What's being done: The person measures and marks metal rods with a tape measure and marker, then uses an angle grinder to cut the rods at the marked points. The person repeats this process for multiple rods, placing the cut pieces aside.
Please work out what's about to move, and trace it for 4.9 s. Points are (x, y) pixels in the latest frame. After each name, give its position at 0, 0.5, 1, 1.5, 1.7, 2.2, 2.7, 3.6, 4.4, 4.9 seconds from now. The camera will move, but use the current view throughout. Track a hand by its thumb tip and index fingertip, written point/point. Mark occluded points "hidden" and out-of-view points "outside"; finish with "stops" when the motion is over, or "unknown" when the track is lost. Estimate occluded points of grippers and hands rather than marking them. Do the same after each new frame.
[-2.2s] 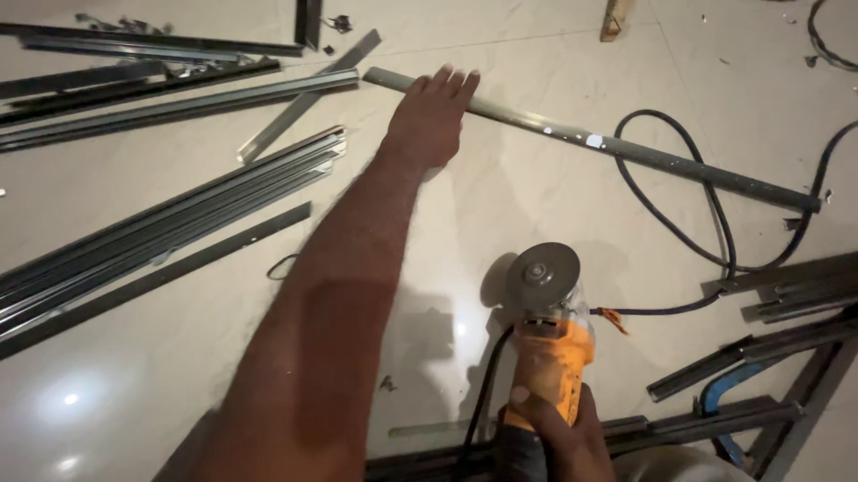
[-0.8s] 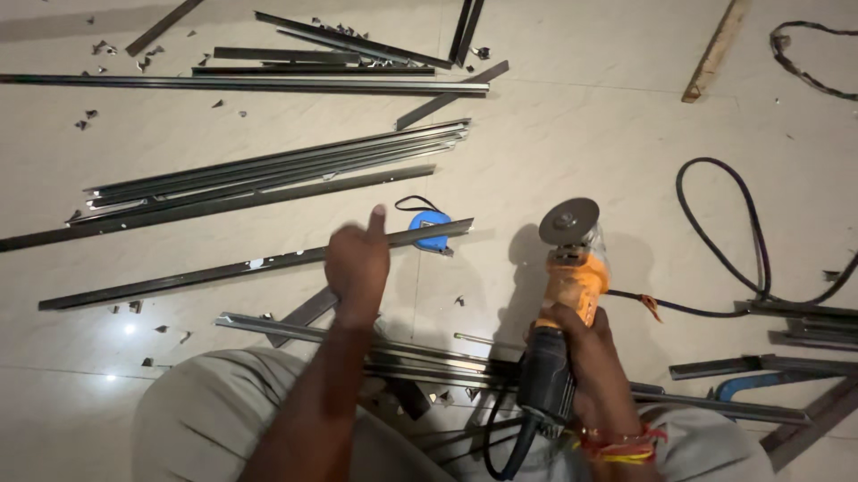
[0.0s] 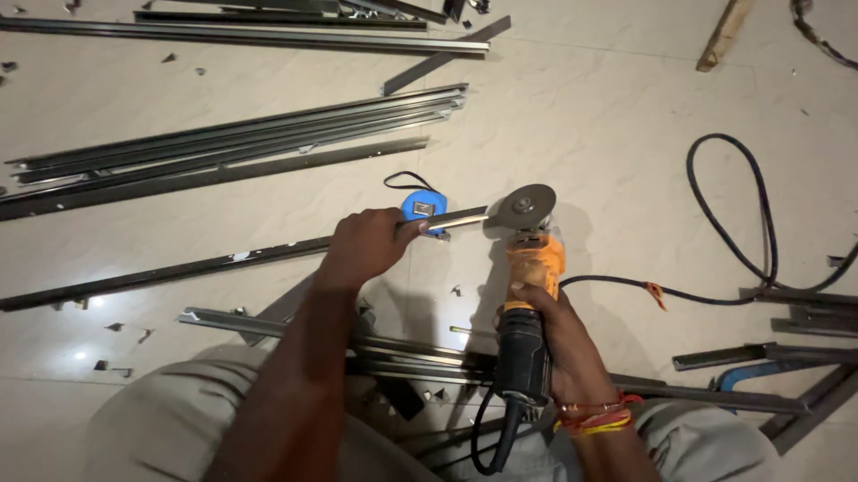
orange and black angle grinder: (530, 295) (529, 290) (526, 286) (521, 282) (521, 281) (519, 280) (519, 279) (517, 278) stops
metal strip with white spots: (255, 256) (260, 267) (258, 267) stops
right hand: (518, 285)/(516, 286) (517, 284)/(516, 286) (513, 281)/(512, 281) (509, 277)/(509, 275) (509, 275)/(509, 276) (505, 273)/(507, 274) (503, 274)/(507, 273) (503, 276)/(508, 272) (496, 275)/(505, 272) (494, 280)/(501, 274)

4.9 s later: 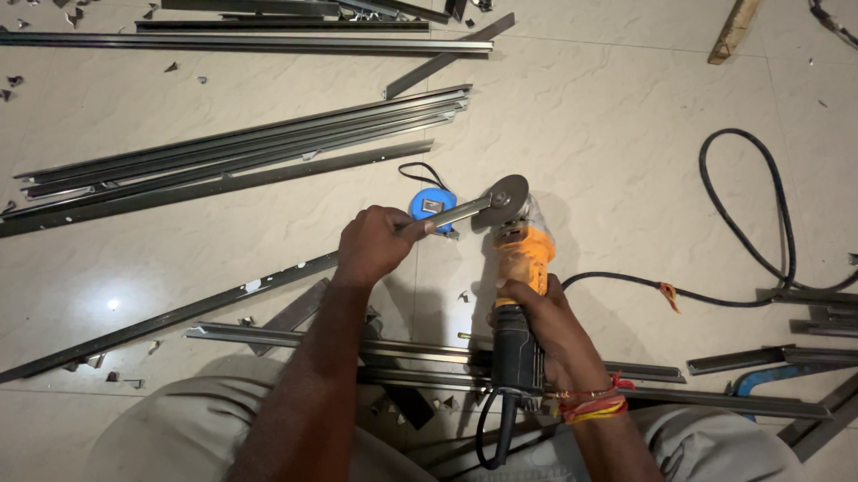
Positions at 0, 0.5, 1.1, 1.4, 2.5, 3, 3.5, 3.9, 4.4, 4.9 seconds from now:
orange and black angle grinder: (520, 283) (539, 283) (566, 284) (551, 291) (562, 283) (597, 274) (604, 272) (645, 259) (634, 250) (656, 230)
metal strip with white spots: (263, 283) (263, 283) (262, 267) (265, 261) (263, 251) (282, 235) (254, 236) stops
left hand: (435, 226)/(417, 234) (436, 227)/(419, 232) (439, 212)/(421, 215) (446, 218)/(423, 224) (453, 226)/(430, 211) (449, 233)/(444, 218) (454, 220)/(448, 181) (583, 388)/(659, 336) (586, 362)/(626, 294) (368, 241)/(356, 208)
right hand: (503, 285)/(510, 278) (525, 279)/(529, 275) (555, 284)/(551, 272) (536, 289)/(537, 279) (553, 285)/(549, 280) (586, 268)/(577, 271) (601, 264)/(578, 279) (641, 253)/(612, 257) (639, 241)/(604, 250) (671, 222)/(631, 219)

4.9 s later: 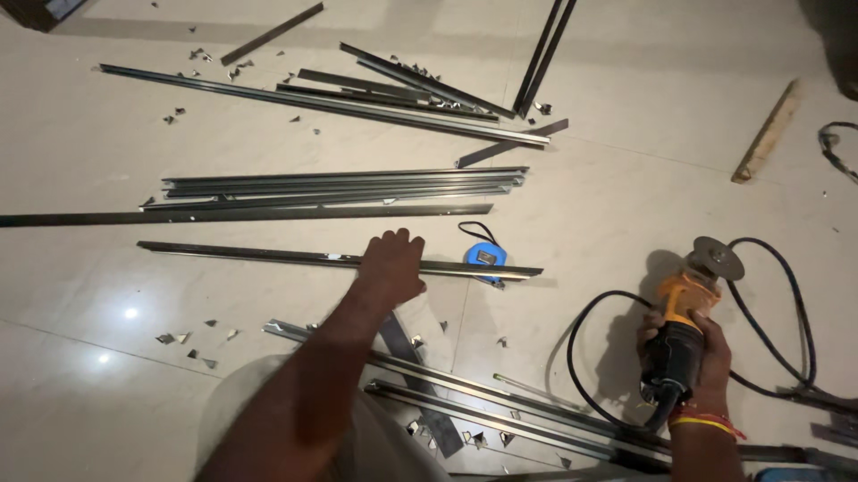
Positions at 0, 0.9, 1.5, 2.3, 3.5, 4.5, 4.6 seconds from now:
metal strip with white spots: (341, 260) (338, 260) (350, 247) (376, 214) (338, 126) (355, 83) (355, 83)
shiny metal channel: (476, 395) (476, 395) (476, 395) (476, 395) (471, 387) (477, 389) (487, 354)
left hand: (422, 284)/(417, 254) (409, 266)/(412, 264) (429, 248)/(439, 241) (520, 320)/(495, 300) (413, 154)/(414, 145) (436, 217)/(433, 204) (482, 248)/(474, 234)
right hand: (698, 312)/(660, 305) (688, 311)/(658, 314) (653, 330)/(677, 361) (536, 333)/(532, 299) (479, 382)/(471, 369) (481, 399)/(488, 379) (498, 375)/(505, 362)

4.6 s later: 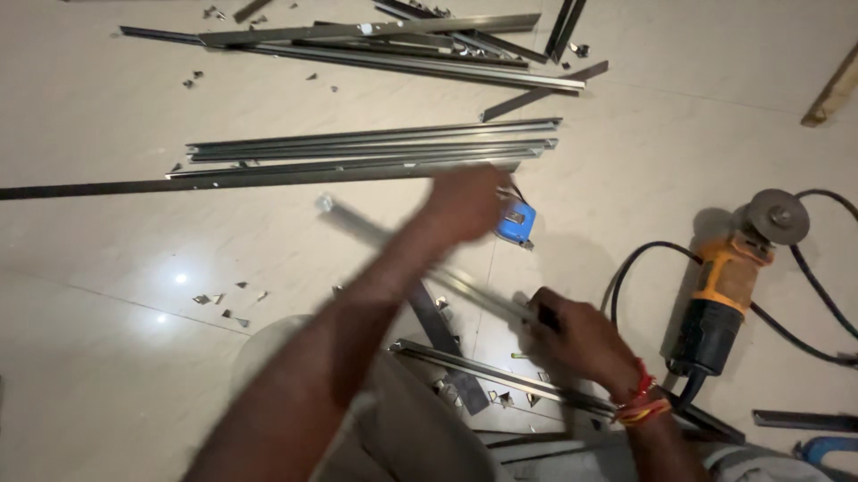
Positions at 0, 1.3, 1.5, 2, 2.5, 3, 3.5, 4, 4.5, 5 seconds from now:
shiny metal channel: (516, 315) (379, 286) (371, 287) (364, 285) (364, 287) (362, 287) (363, 283) (355, 279) (387, 252) (364, 269)
long dark metal strip: (255, 179) (255, 179) (255, 179) (255, 179) (255, 179) (255, 179) (255, 179) (287, 189) (286, 216) (290, 231)
blue tape measure: (516, 222) (516, 222) (522, 221) (514, 238) (529, 228) (535, 232) (535, 240) stops
left hand: (511, 205)/(503, 191) (431, 248)/(427, 221) (484, 237)/(519, 206) (492, 263)/(491, 209) (521, 264)/(500, 211) (514, 265)/(512, 218) (447, 182)/(450, 158) (446, 185)/(449, 177) (488, 228)/(487, 213) (484, 246)/(484, 234)
right hand: (528, 335)/(535, 323) (544, 358)/(541, 342) (537, 362)/(530, 342) (533, 360)/(527, 346) (533, 360)/(531, 353) (532, 361)/(530, 353) (529, 352)/(533, 340) (523, 348)/(522, 328) (598, 285)/(597, 276) (560, 287)/(563, 273)

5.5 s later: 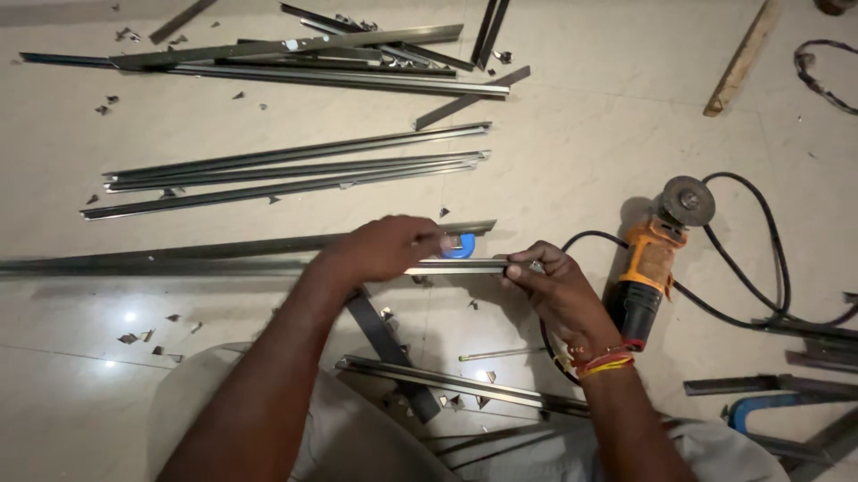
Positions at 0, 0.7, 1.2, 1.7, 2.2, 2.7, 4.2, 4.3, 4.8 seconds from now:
shiny metal channel: (275, 268) (282, 237) (265, 249) (274, 249) stops
long dark metal strip: (221, 249) (239, 250) (228, 261) (238, 262) stops
left hand: (445, 248)/(440, 244) (422, 235)/(428, 217) (414, 251)/(417, 238) (413, 253)/(415, 240) (413, 253)/(415, 240) (408, 253)/(415, 243) (423, 257)/(420, 243) stops
right hand: (510, 269)/(511, 262) (497, 225)/(484, 225) (501, 229)/(490, 237) (500, 229)/(490, 239) (486, 251)/(484, 231) (488, 250)/(485, 232) (497, 233)/(489, 240) (497, 233)/(489, 241) (484, 252)/(483, 229)

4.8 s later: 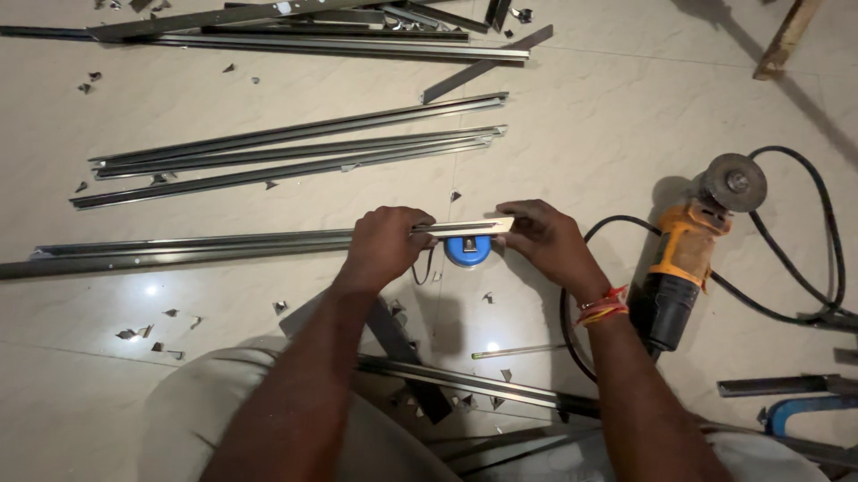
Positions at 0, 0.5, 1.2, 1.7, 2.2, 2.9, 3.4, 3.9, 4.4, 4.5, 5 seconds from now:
shiny metal channel: (275, 238) (272, 239) (270, 245) (260, 251) (256, 255) stops
long dark metal strip: (235, 253) (231, 252) (228, 254) (224, 260) (218, 263) stops
pen with green end: (516, 351) (516, 351) (516, 351) (516, 351) (516, 351) (553, 247) (542, 227) (543, 236) stops
left hand: (434, 240)/(432, 227) (422, 243)/(423, 226) (385, 246)/(384, 232) (461, 246)/(442, 239) stops
right hand: (500, 237)/(498, 212) (499, 236)/(496, 214) (499, 236)/(495, 215) (492, 243)/(484, 223) (521, 259)/(519, 251) (539, 280)/(543, 275) (524, 222)/(512, 221) (522, 232)/(511, 231) (527, 234)/(521, 238) stops

